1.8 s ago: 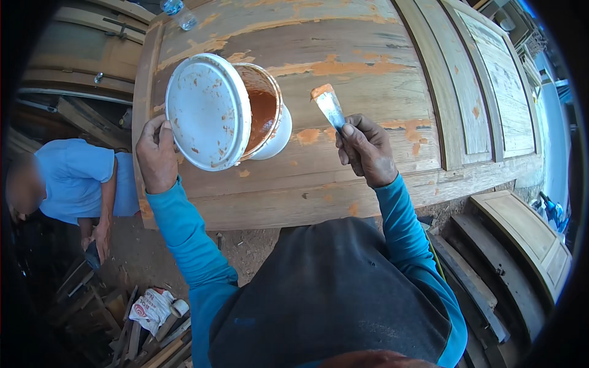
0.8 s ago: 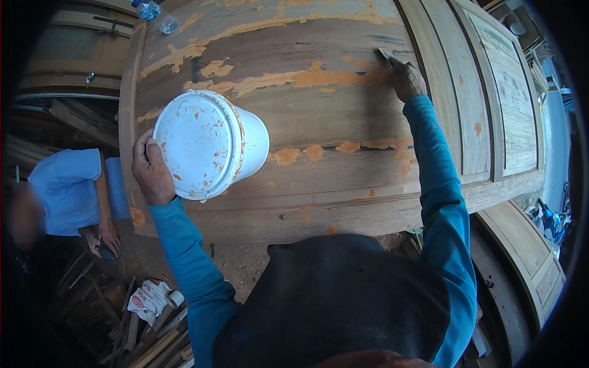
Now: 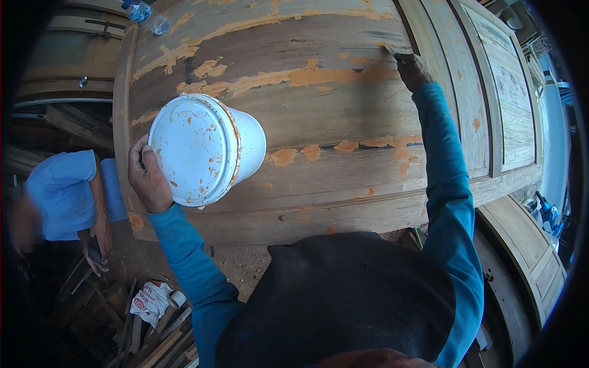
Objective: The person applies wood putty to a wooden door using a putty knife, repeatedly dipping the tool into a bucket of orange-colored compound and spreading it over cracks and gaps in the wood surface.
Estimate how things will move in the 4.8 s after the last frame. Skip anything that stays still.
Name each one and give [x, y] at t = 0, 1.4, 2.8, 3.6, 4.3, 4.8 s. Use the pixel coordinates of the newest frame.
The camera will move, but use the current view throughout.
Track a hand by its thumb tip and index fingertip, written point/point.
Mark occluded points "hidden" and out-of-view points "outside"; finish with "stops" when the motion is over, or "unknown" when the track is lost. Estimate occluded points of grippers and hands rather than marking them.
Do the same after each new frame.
metal putty knife: [394, 53] [400, 61] [389, 49] [429, 69] [405, 63] [406, 57]
white plastic bucket lid: [190, 150] [189, 151] [187, 153] [180, 152] [168, 168] [169, 166]
left hand: [144, 148]/[148, 137] [142, 148]/[148, 136] [141, 149]/[146, 139] [138, 147]/[142, 138] [133, 157]/[137, 149] [133, 156]/[135, 148]
right hand: [399, 65]/[396, 59] [403, 66]/[401, 61] [394, 56]/[395, 52] [439, 64]/[439, 66] [397, 54]/[395, 44] [408, 55]/[409, 41]

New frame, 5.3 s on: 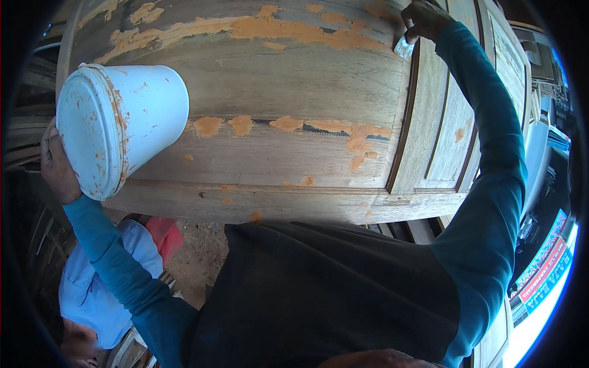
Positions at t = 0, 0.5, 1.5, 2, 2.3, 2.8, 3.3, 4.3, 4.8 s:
metal putty knife: [406, 43] [411, 26] [385, 78] [200, 61] [125, 104] [130, 127] [97, 141] [391, 76] [380, 68]
white plastic bucket lid: [88, 132] [89, 127] [110, 107] [69, 115] [67, 146] [85, 165] [71, 156] [102, 116] [104, 119]
left hand: [53, 131]/[58, 117] [53, 128]/[59, 116] [59, 116]/[62, 102] [28, 149]/[28, 134] [45, 171]/[44, 161] [68, 185]/[67, 178] [55, 167]/[58, 154] [61, 121]/[65, 109] [59, 123]/[63, 114]
right hand: [411, 34]/[413, 21] [418, 33]/[419, 24] [380, 87]/[381, 72] [220, 106]/[218, 68] [124, 97]/[131, 87] [126, 129]/[141, 126] [109, 158]/[124, 151] [392, 92]/[395, 74] [386, 77]/[383, 72]

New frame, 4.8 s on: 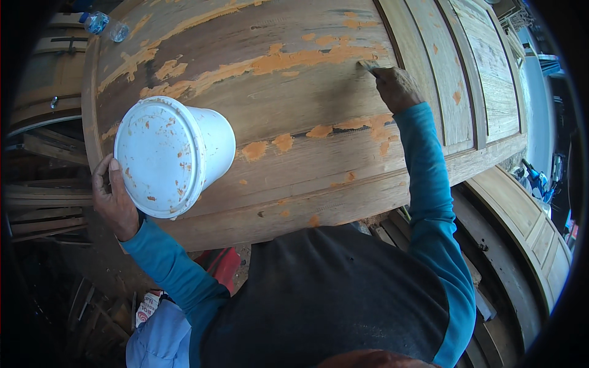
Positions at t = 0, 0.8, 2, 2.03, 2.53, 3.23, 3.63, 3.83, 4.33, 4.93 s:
metal putty knife: [373, 68] [381, 69] [379, 68] [375, 65] [387, 65] [381, 54] [347, 69] [352, 60] [355, 60] [368, 49]
left hand: [112, 161]/[113, 156] [106, 172]/[110, 172] [108, 172]/[114, 159] stops
right hand: [380, 74]/[376, 71] [388, 75]/[383, 71] [382, 71]/[378, 64] [381, 71]/[378, 63] [393, 75]/[389, 65] [385, 65]/[385, 59] [351, 79]/[352, 66] [356, 72]/[356, 63] [361, 72]/[361, 57] [373, 60]/[378, 50]

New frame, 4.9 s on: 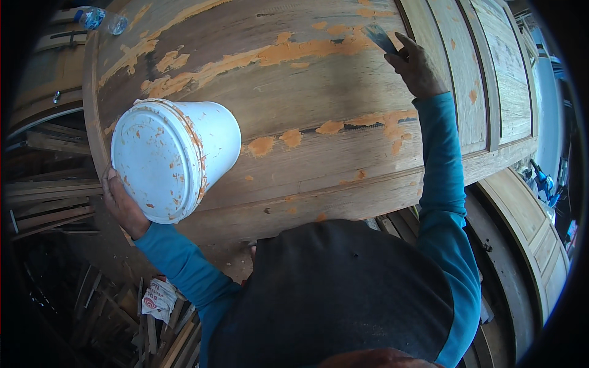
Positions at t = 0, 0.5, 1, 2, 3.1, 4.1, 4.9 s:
metal putty knife: [384, 41] [387, 37] [372, 33] hidden [380, 131] [350, 194] hidden
white plastic bucket lid: [156, 163] [155, 161] [156, 162] [155, 161] [156, 162] [151, 185] [151, 185]
left hand: [110, 172]/[117, 159] [109, 173]/[118, 160] [107, 181]/[114, 170] [107, 178]/[117, 165] [109, 158]/[113, 140] [123, 212]/[123, 187] [302, 260]/[301, 258]
right hand: [389, 53]/[394, 42] [389, 24]/[391, 23] [366, 22]/[367, 16] outside [383, 150]/[380, 131] [354, 208]/[352, 189] [265, 262]/[252, 258]

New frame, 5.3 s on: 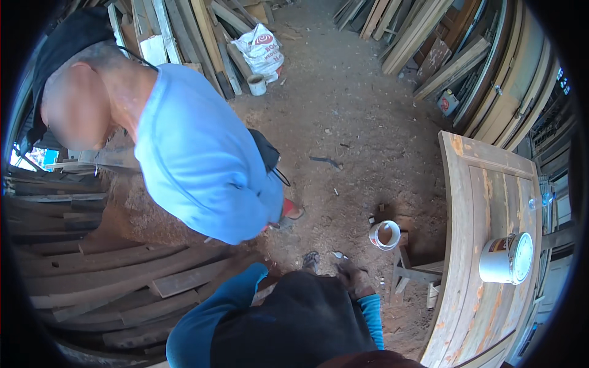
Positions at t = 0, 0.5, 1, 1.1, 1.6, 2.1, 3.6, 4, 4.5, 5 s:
metal putty knife: hidden [344, 249] [373, 300] [379, 311] [384, 339] [396, 329] [430, 310] [409, 321] [420, 322] [432, 300]
left hand: [272, 260]/[273, 265] [273, 247]/[274, 252] [295, 233]/[296, 234] [307, 235]/[306, 236] [333, 253]/[333, 251] [418, 243]/[423, 230] [445, 247]/[453, 247] [443, 230]/[453, 225] [441, 231]/[454, 226] [446, 220]/[457, 213]
right hand: [342, 273]/[344, 265] [342, 259]/[345, 248] [371, 310]/[379, 302] [376, 320]/[383, 314] [379, 343]/[385, 339] [390, 336]/[395, 330] [419, 306]/[431, 313] [400, 320]/[408, 321] [416, 323]/[412, 320] [426, 303]/[423, 302]

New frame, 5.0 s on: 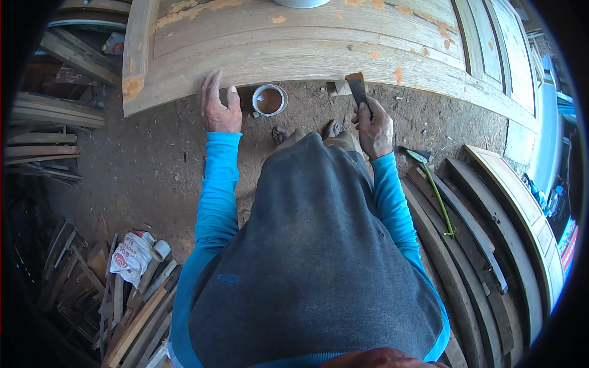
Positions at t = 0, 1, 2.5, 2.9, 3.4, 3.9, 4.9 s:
metal putty knife: [358, 92] [326, 87] [261, 92] [261, 93] [258, 105] [269, 92] [380, 110]
left hand: [232, 88]/[219, 72] [220, 97]/[206, 80] [222, 100]/[210, 82] [221, 100]/[209, 82] [220, 100]/[210, 82] [220, 101]/[209, 84] [218, 70]/[190, 63]
right hand: [362, 105]/[359, 104] [337, 104]/[330, 86] [267, 102]/[275, 97] [267, 99]/[277, 98] [267, 118]/[262, 90] [277, 102]/[269, 83] [381, 130]/[386, 104]

